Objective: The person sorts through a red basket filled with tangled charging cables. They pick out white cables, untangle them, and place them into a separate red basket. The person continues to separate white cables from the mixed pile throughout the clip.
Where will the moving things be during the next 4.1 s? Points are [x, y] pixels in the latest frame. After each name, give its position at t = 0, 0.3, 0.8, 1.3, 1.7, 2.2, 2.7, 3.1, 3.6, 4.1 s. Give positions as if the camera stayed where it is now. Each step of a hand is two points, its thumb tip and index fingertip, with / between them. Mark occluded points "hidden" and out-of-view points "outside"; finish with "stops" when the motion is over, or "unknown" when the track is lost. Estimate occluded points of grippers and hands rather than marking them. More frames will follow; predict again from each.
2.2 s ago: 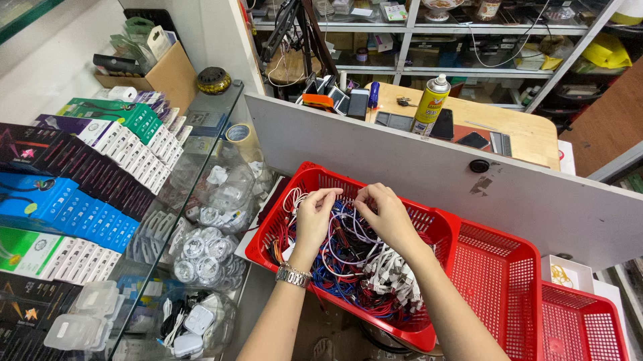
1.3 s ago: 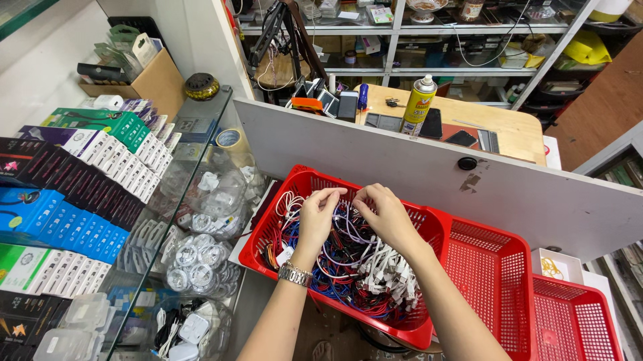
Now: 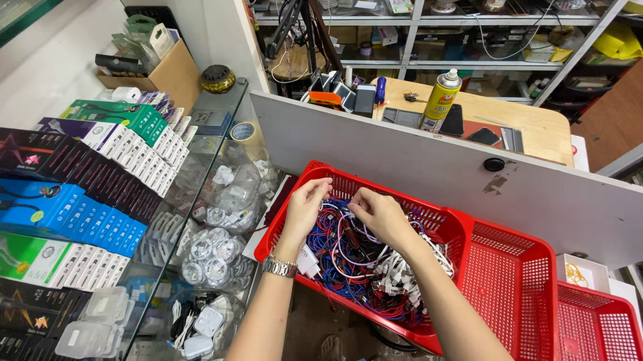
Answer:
red charging cable: hidden hidden [296, 241] [318, 195] [343, 198] [372, 210] [376, 200] [399, 221] [394, 238] [394, 197]
left hand: [326, 184]/[332, 179] [308, 182]/[317, 180] [290, 216]/[290, 215] [308, 191]/[311, 188] [311, 197]/[317, 195] [353, 210]/[362, 205] [302, 198]/[311, 201] [334, 209]/[328, 209] [338, 197]/[349, 205] [350, 209]/[354, 212]
right hand: [349, 206]/[357, 205] [331, 201]/[333, 199] [304, 237]/[308, 236] [329, 181]/[328, 191] [405, 178]/[405, 192] [390, 202]/[389, 187] [451, 181]/[443, 190] [486, 189]/[477, 202] [449, 258]/[443, 259] [424, 194]/[429, 200]

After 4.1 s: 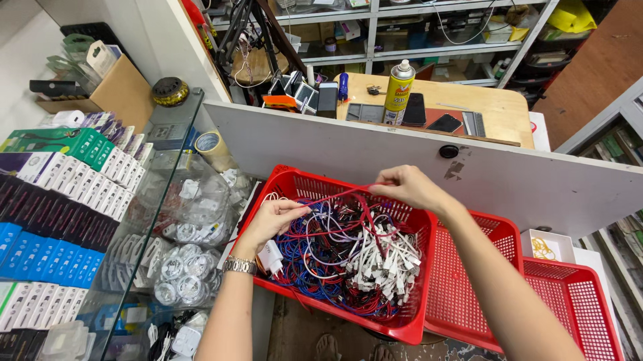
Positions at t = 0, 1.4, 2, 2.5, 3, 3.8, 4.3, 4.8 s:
red charging cable: [347, 194] [355, 211] [327, 223] [329, 224] [318, 216] [319, 227] [313, 203] [337, 192]
left hand: [304, 211]/[309, 213] [328, 223]/[333, 227] [307, 215]/[315, 226] [239, 205]/[242, 203] [293, 200]/[297, 211] [321, 214]/[328, 231] [321, 200]/[321, 206] [335, 175]/[342, 191]
right hand: [374, 188]/[381, 193] [418, 148]/[411, 154] [337, 239]/[338, 239] [413, 222]/[427, 227] [340, 220]/[338, 227] [342, 214]/[339, 221] [339, 235]/[335, 238] [410, 210]/[407, 221]

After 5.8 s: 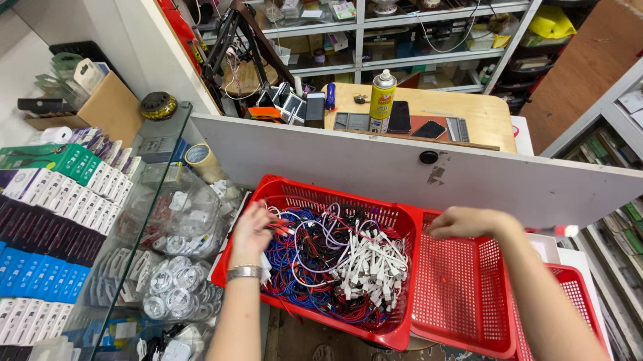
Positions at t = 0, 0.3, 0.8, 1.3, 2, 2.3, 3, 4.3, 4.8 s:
red charging cable: [273, 221] [338, 217] [328, 218] [340, 219] [329, 202] [358, 239] [344, 221] [413, 240] [449, 248]
left hand: [255, 205]/[261, 207] [323, 197]/[335, 207] [319, 194]/[336, 197] [324, 209]/[336, 220] [342, 200]/[345, 207] [354, 223]/[356, 244] [350, 212]/[356, 215] [410, 241]/[412, 236] [461, 255]/[444, 228]
right hand: [432, 236]/[427, 231] [335, 218]/[331, 207] [326, 231]/[323, 219] [361, 208]/[354, 210] [343, 261]/[337, 259] [375, 218]/[369, 221] [353, 250]/[355, 245] [412, 236]/[414, 238] [451, 255]/[450, 249]

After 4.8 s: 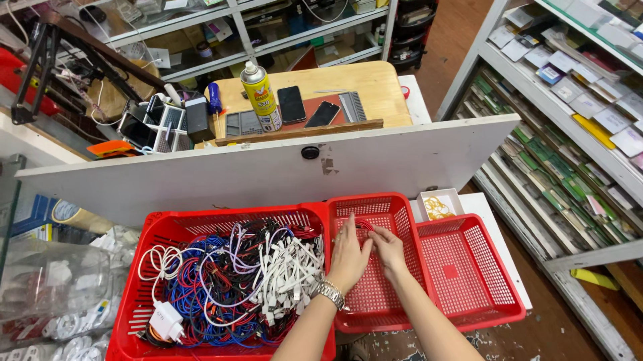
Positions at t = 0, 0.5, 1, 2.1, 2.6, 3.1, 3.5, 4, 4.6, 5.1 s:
red charging cable: [363, 229] [347, 234] stops
bunch of short white cables: hidden hidden hidden [238, 261] [252, 256] [209, 247] [211, 276] [228, 262] [231, 260] [220, 275]
left hand: [369, 237]/[350, 213] [306, 230]/[312, 225] [255, 254]/[258, 254] [229, 253]/[247, 245] [247, 243]/[262, 238] [205, 237]/[218, 232] [206, 263]/[219, 259] [221, 256]/[232, 243] [225, 251]/[241, 247] [224, 269]/[237, 264]
right hand: [370, 232]/[369, 225] [355, 217]/[360, 207] [280, 260]/[282, 252] [258, 245]/[266, 249] [254, 255]/[264, 252] [268, 263]/[270, 255] [258, 260]/[263, 261] [249, 275]/[250, 279] [238, 277]/[247, 277] [286, 256]/[291, 250]

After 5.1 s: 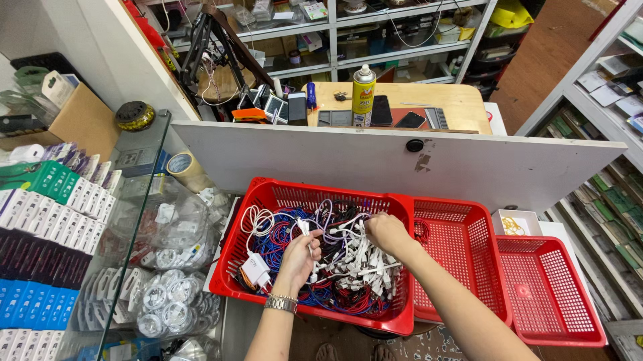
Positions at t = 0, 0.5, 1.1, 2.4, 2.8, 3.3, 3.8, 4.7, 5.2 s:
bunch of short white cables: [306, 239] [326, 224] [346, 242] [333, 224] [321, 231] [320, 222] [337, 230] [307, 240] [346, 229]
left hand: [311, 233]/[322, 233] [319, 213]/[332, 208] [347, 223]/[359, 229] [330, 214]/[345, 214] [315, 218]/[329, 220] [315, 212]/[329, 214] [334, 217]/[349, 229] [307, 231]/[317, 231] [348, 217]/[359, 224]
right hand: [367, 235]/[371, 231] [355, 230]/[358, 236] [354, 241]/[352, 230] [345, 217]/[342, 213] [343, 235]/[342, 233] [341, 244]/[346, 239] [342, 212]/[339, 208] [364, 222]/[366, 219] [352, 224]/[353, 219]

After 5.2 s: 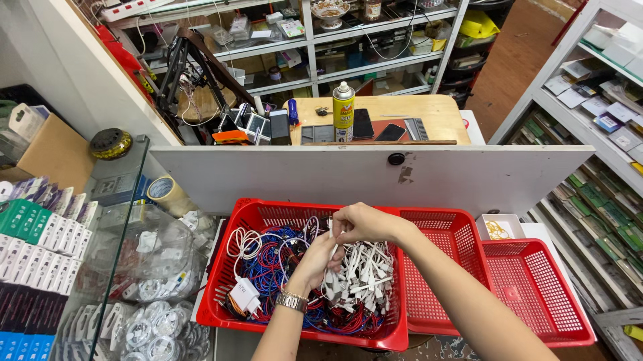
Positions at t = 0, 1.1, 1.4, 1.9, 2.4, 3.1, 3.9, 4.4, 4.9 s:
bunch of short white cables: [333, 246] [323, 241] [323, 243] [325, 256] [303, 251] [307, 243] [298, 241] [317, 246] [305, 244]
left hand: [335, 233]/[345, 239] [322, 238]/[337, 246] [322, 244]/[336, 246] [322, 244]/[338, 250] [304, 245]/[314, 248] [308, 238]/[321, 241] [307, 226]/[302, 244] [312, 241]/[325, 241] [306, 237]/[318, 242]
right hand: [338, 240]/[339, 236] [328, 238]/[332, 230] [325, 237]/[327, 235] [324, 236]/[321, 233] [340, 241]/[345, 240] [343, 256]/[345, 248] [351, 221]/[343, 219] [322, 241]/[331, 247] [360, 250]/[362, 245]

